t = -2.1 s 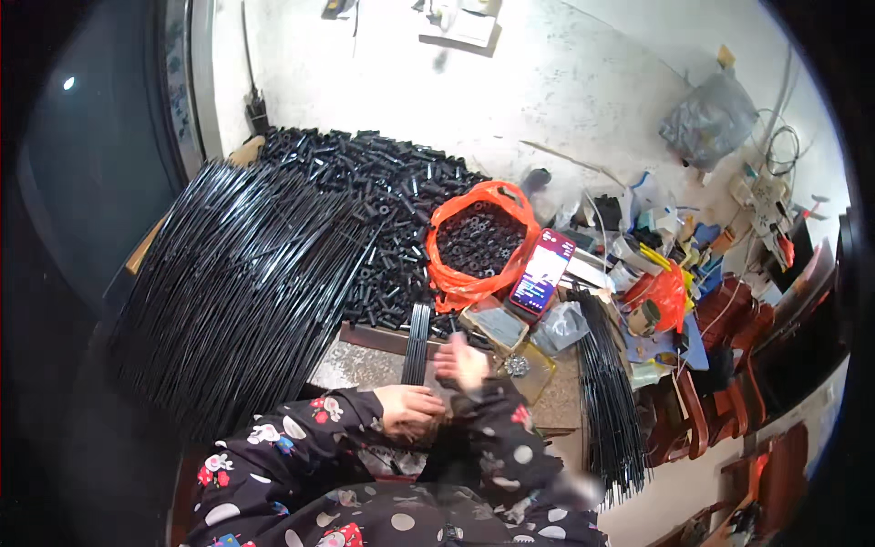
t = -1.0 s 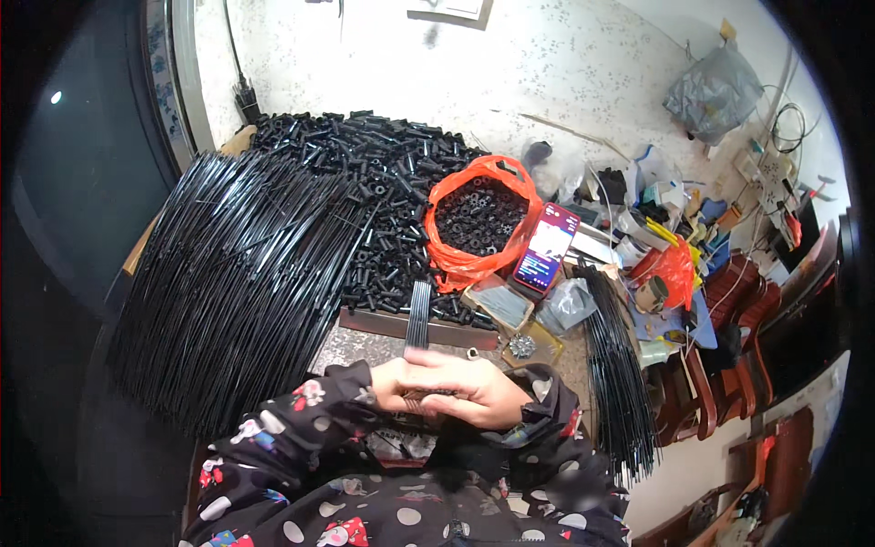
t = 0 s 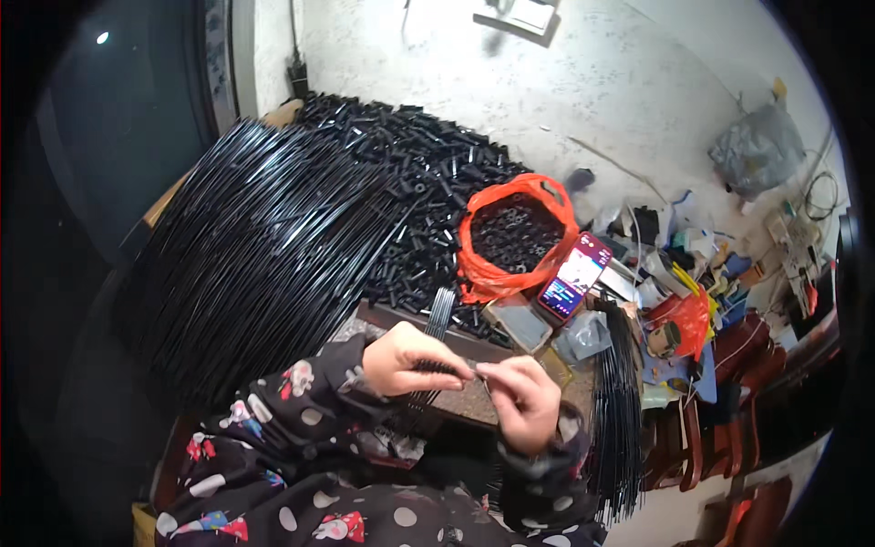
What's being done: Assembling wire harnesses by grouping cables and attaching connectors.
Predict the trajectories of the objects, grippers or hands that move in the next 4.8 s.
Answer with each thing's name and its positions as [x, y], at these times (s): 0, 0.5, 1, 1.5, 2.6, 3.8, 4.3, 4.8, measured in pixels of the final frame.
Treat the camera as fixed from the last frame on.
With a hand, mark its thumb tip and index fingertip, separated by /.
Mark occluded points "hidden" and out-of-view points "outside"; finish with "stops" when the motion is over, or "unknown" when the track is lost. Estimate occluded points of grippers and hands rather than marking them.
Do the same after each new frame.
bundle of thin black ribs: [432, 342] [425, 354] [422, 348] [425, 356] [418, 368] stops
thin metal wire: [477, 372] [473, 389] [463, 387] [452, 386] [416, 464] [414, 472] [419, 455] [419, 456]
left hand: [456, 385]/[468, 375] [457, 401]/[469, 387] [463, 416]/[477, 398] [432, 418]/[443, 373] [399, 418]/[420, 388] [399, 436]/[421, 388] [399, 445]/[418, 388] unknown
right hand: [493, 387]/[488, 366] [489, 415]/[485, 388] [493, 410]/[480, 393] [467, 411]/[447, 389] [462, 338]/[456, 331] [461, 340]/[457, 334] [460, 337]/[452, 330] [476, 346]/[471, 336]

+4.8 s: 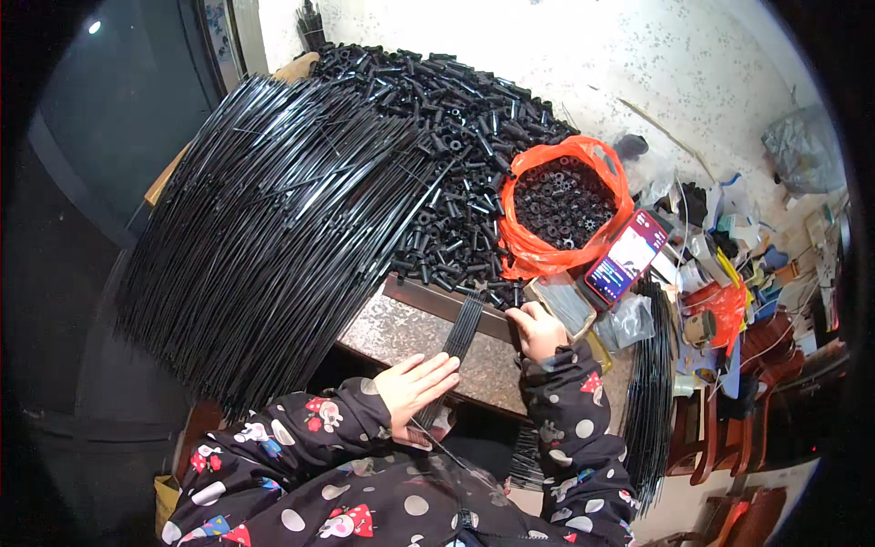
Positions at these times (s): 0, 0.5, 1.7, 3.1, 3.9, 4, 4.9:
thin metal wire: [448, 449] [448, 450] [440, 478] [438, 468] [442, 465] [442, 456] [466, 441]
right hand: [517, 328]/[512, 317] [505, 318]/[502, 312] [562, 305]/[565, 299] [506, 324]/[502, 317] [498, 318]/[494, 312] [495, 313]/[491, 309] [500, 315]/[507, 308]

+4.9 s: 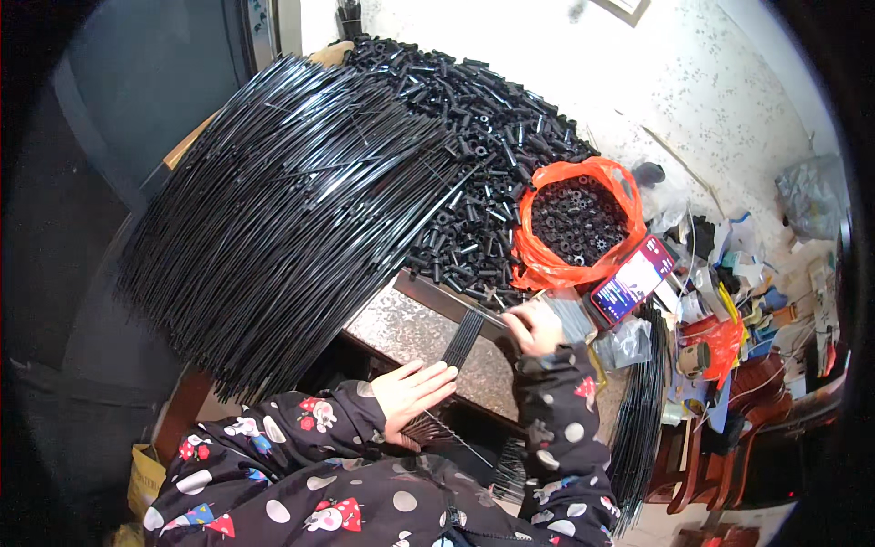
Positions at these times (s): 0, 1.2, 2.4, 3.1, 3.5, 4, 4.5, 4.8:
bundle of thin black ribs: [455, 353] [461, 357] [420, 344] [446, 418] [447, 424] [449, 423] [421, 451] [418, 460]
thin metal wire: [487, 315] [486, 310] hidden [493, 396] hidden hidden hidden hidden
left hand: [422, 445]/[453, 383] [430, 447]/[458, 385] [433, 336]/[461, 359] [498, 390]/[507, 386] [513, 216]/[508, 207] [482, 172]/[478, 162] [464, 252]/[469, 237] [452, 241]/[448, 231]
right hand: [504, 321]/[511, 314] [501, 319]/[502, 307] [587, 365]/[562, 350] [473, 398]/[456, 384] [483, 384]/[478, 376] [485, 381]/[480, 374] [471, 392]/[470, 384] [469, 399]/[467, 395]

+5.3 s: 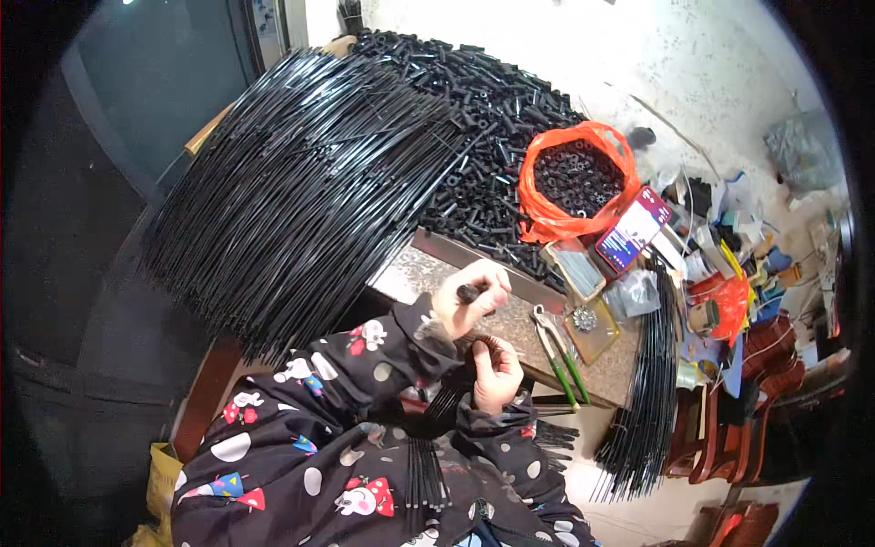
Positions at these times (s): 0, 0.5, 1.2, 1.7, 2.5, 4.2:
black plastic tube connector: hidden [456, 327] [460, 328] [466, 331] [459, 331] [469, 311]
black plastic flanged connector: [468, 293] [419, 315] [421, 315] [425, 349] [417, 332] hidden
left hand: [501, 293]/[502, 293] [447, 339]/[460, 331] [447, 340]/[459, 330] [456, 357]/[462, 329] [450, 346]/[458, 337] [465, 328]/[472, 311]
right hand: [481, 344]/[485, 338] [475, 349]/[484, 342] [464, 352]/[477, 343] [467, 349]/[477, 343] [461, 349]/[450, 340] [457, 359]/[450, 353]

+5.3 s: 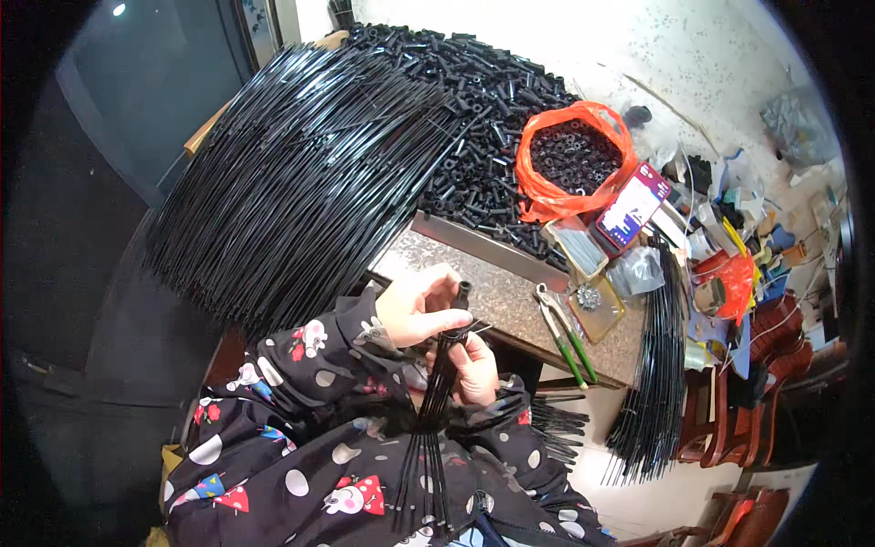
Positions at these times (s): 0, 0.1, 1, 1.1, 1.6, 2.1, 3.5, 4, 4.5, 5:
bundle of thin black ribs: [435, 399] [434, 404] [442, 430] [464, 416] [464, 329] [437, 338] [495, 327] [442, 254] [466, 262] [454, 251]
green-handled pliers: [562, 334] [562, 334] [562, 334] [562, 334] [562, 334] [562, 334] [545, 340] [539, 357] [504, 362] [532, 350]
black plastic flanged connector: hidden hidden [458, 398] [472, 395] [496, 301] [468, 316] [512, 328] [462, 245] [490, 262] [475, 248]
left hand: [461, 319]/[458, 301] [461, 327]/[465, 305] [436, 399]/[437, 384] [453, 397]/[462, 379] [483, 343]/[492, 303] [453, 351]/[467, 327] [521, 365]/[546, 299] [494, 343]/[458, 184] [509, 361]/[506, 254] [500, 364]/[505, 238]
right hand: [456, 346]/[445, 341] [453, 352]/[446, 347] [439, 409]/[437, 398] [460, 408]/[453, 399] [474, 337]/[489, 322] [451, 355]/[467, 347] [536, 380]/[546, 361] [546, 415]/[558, 397] [506, 404]/[513, 358] [547, 376]/[574, 340]

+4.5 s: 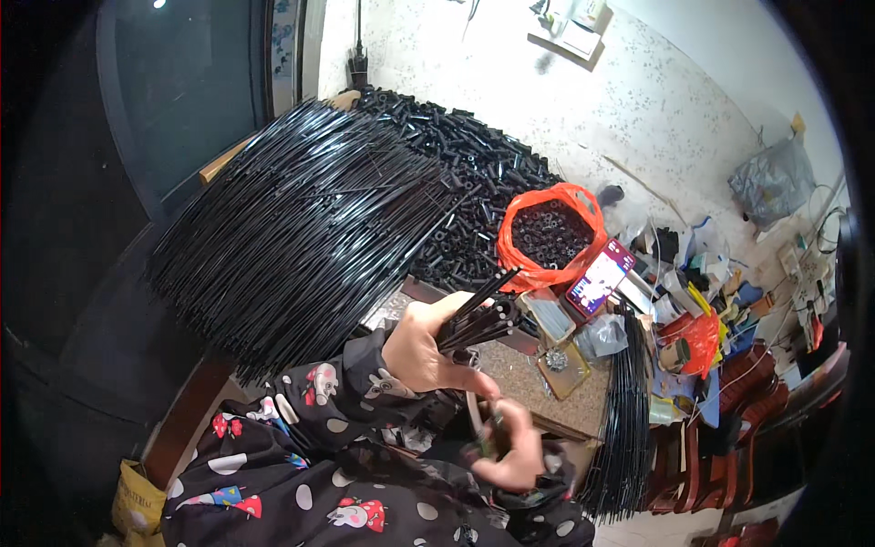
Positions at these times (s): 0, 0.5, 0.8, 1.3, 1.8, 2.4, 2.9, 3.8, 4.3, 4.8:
bundle of thin black ribs: [462, 321] [455, 311] [477, 320] [462, 312] [447, 302] [414, 307] [427, 294] [426, 303] [457, 313] [453, 318]
green-handled pliers: [484, 408] [509, 396] [483, 419] [477, 423] [478, 395] [523, 374] [498, 388] [492, 386] [502, 395] [476, 421]
black plastic flanged connector: [481, 323] [472, 310] [506, 319] [485, 305] [460, 297] [429, 302] [446, 284] [445, 300] [466, 306] [464, 318]
left hand: [493, 400]/[493, 317] [487, 399]/[495, 304] [491, 412]/[517, 322] [489, 383]/[495, 325] [485, 365]/[483, 316] [447, 355]/[436, 343] [435, 339]/[439, 336] [475, 371]/[456, 321] [489, 388]/[477, 326] [490, 385]/[464, 351]
right hand: [484, 447]/[491, 407] [520, 421]/[545, 390] [464, 467]/[460, 452] [477, 451]/[465, 412] [467, 426]/[468, 414] [518, 448]/[516, 423] [527, 435]/[529, 415] [497, 417]/[522, 381] [502, 420]/[530, 385] [477, 455]/[458, 420]

